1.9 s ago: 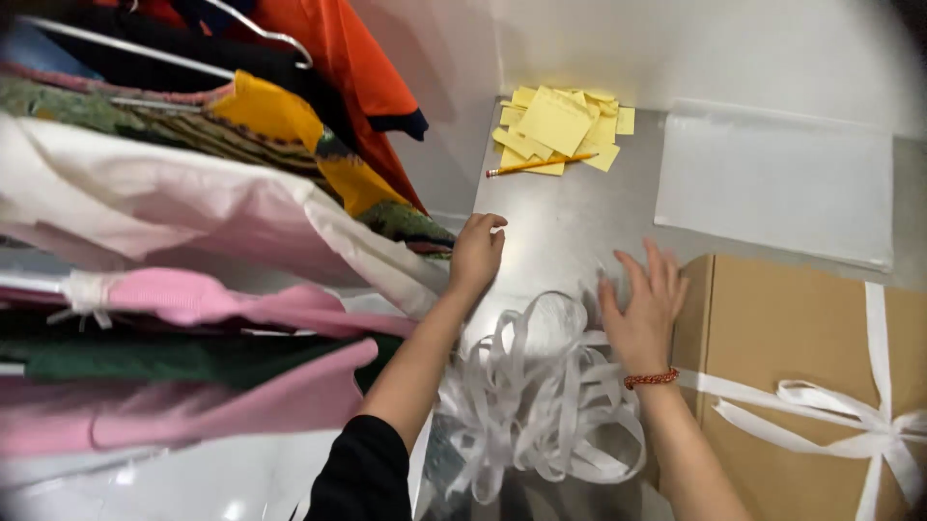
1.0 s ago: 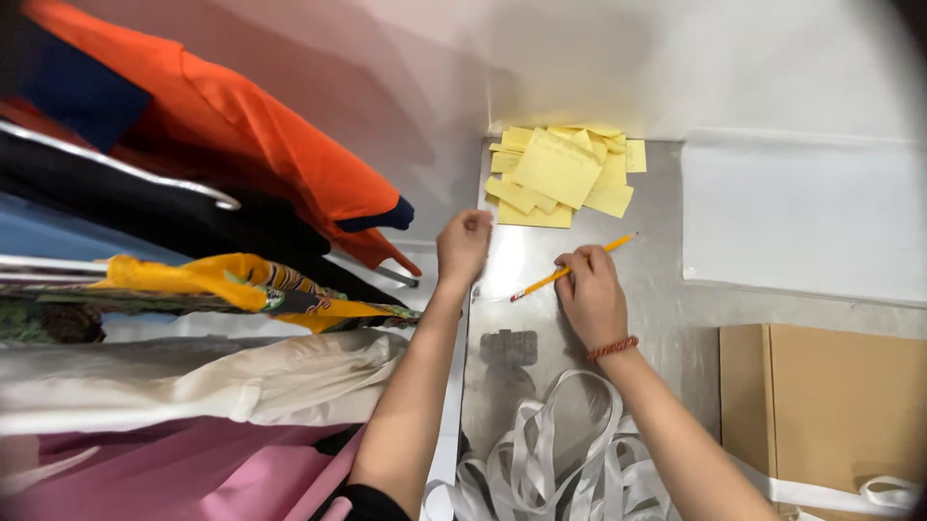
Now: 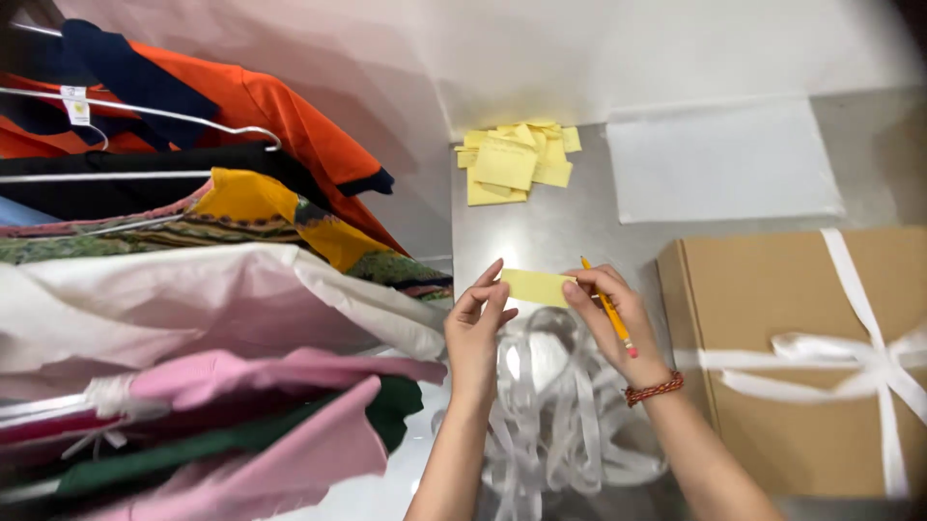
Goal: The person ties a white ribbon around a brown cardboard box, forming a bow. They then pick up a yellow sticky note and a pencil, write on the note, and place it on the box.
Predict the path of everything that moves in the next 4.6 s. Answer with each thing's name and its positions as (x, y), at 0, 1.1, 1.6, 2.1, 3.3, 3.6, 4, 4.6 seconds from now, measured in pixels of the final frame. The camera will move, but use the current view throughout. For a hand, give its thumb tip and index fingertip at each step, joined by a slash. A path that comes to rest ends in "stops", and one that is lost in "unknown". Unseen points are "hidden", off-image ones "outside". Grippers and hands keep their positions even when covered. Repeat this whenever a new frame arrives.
yellow pencil: (608, 305) outside outside outside outside outside outside outside
yellow sticky note strip: (537, 287) outside outside outside outside outside outside outside
left hand: (504, 287)/(510, 297) outside outside outside outside outside outside outside
right hand: (567, 285)/(562, 275) outside outside outside outside outside outside outside

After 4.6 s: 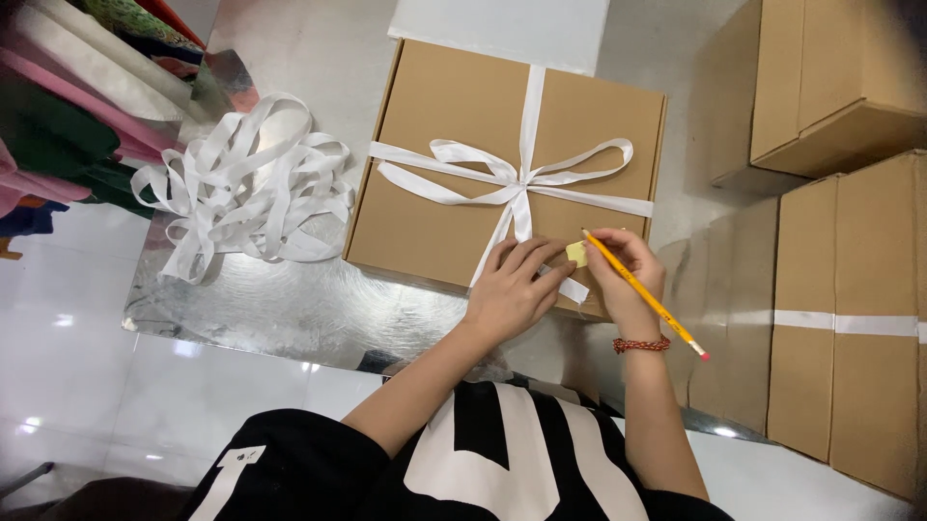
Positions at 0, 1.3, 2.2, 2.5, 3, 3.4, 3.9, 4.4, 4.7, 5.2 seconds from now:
yellow pencil: (645, 294) (691, 268) (646, 275) (645, 277) (650, 277) (654, 275) (655, 274) (668, 269) stops
right hand: (584, 246)/(596, 234) (614, 245)/(615, 238) (570, 261)/(567, 254) (568, 261)/(565, 255) (575, 263)/(571, 256) (576, 261)/(573, 254) (580, 260)/(578, 251) (588, 258)/(586, 250) stops

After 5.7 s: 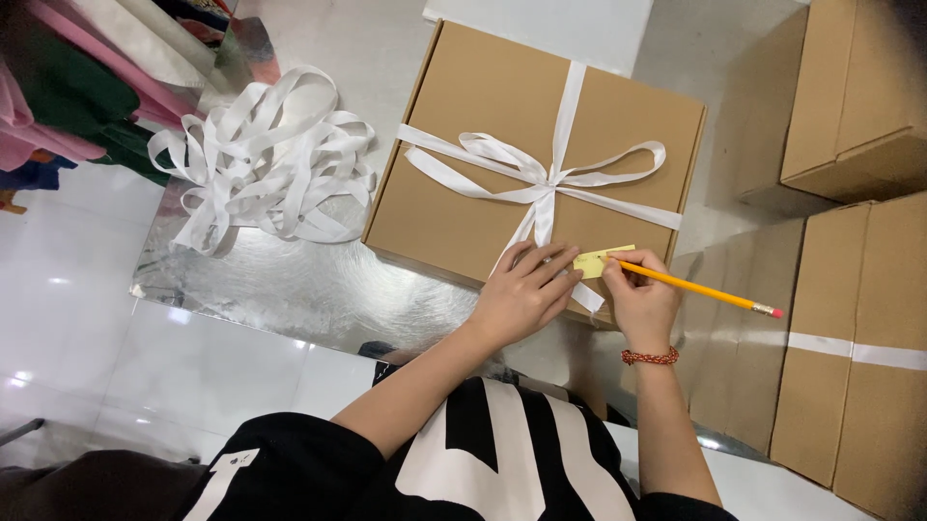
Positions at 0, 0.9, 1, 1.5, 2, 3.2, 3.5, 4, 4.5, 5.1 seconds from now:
yellow pencil: (690, 285) (695, 286) (697, 285) (696, 288) (698, 287) (704, 292) (707, 291) stops
right hand: (610, 265)/(611, 257) (616, 263)/(615, 255) (616, 263)/(617, 256) (618, 263)/(619, 255) (620, 264)/(622, 256) (623, 263)/(625, 258) (625, 265)/(627, 259) (630, 264)/(632, 258) (634, 263)/(636, 256) (638, 262)/(640, 254)

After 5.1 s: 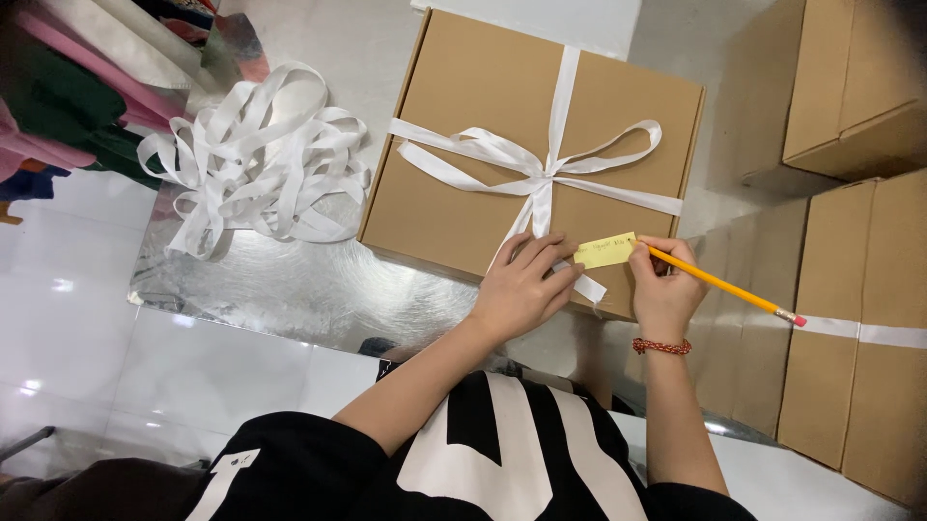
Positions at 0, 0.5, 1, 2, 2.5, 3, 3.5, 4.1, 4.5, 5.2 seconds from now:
yellow pencil: (716, 281) (712, 282) (710, 283) (678, 281) (682, 282) (732, 294) (687, 293) stops
right hand: (638, 250)/(640, 241) (641, 248)/(643, 240) (641, 247)/(642, 238) (597, 262)/(595, 257) (600, 264)/(597, 258) (647, 244)/(648, 238) (606, 265)/(606, 256) (611, 262)/(607, 255) stops

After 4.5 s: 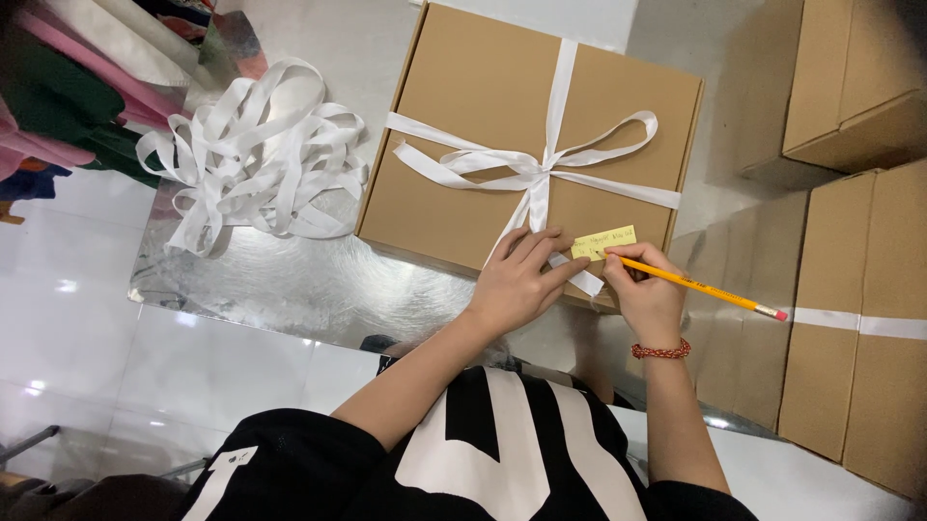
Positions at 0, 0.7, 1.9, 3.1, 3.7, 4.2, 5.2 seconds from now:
yellow pencil: (691, 284) (689, 286) (696, 285) (700, 299) (688, 307) (687, 298) (684, 296)
right hand: (612, 257)/(609, 252) (615, 255)/(610, 249) (619, 254)/(617, 247) (632, 250)/(633, 242) (632, 247)/(636, 240) (608, 264)/(611, 259) (609, 262)/(611, 257)

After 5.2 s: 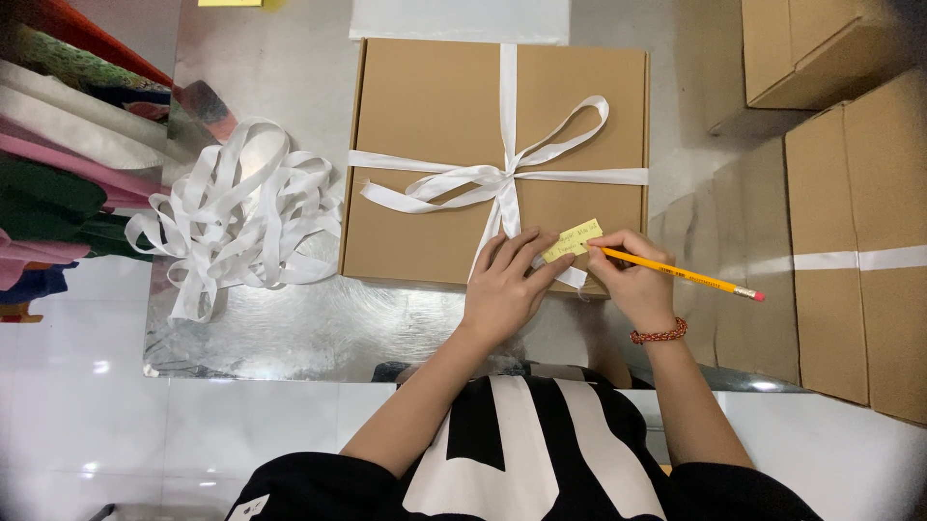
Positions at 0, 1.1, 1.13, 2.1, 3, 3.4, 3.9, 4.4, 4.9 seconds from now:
yellow pencil: (672, 269) (672, 269) (675, 267) (679, 267) (688, 265) (676, 267) (629, 278) (387, 192) (243, 182)
left hand: (555, 270)/(568, 259) (556, 269)/(567, 259) (556, 269)/(567, 259) (554, 268)/(568, 259) (555, 269)/(569, 259) (556, 271)/(568, 261) (538, 261)/(558, 245) (362, 240)/(372, 232) (196, 207)/(201, 201)
right hand: (592, 249)/(593, 245) (600, 247)/(597, 241) (600, 247)/(598, 241) (605, 243)/(601, 237) (614, 241)/(610, 232) (603, 245)/(601, 237) (595, 221)/(596, 195) (402, 187)/(384, 142) (287, 171)/(281, 140)

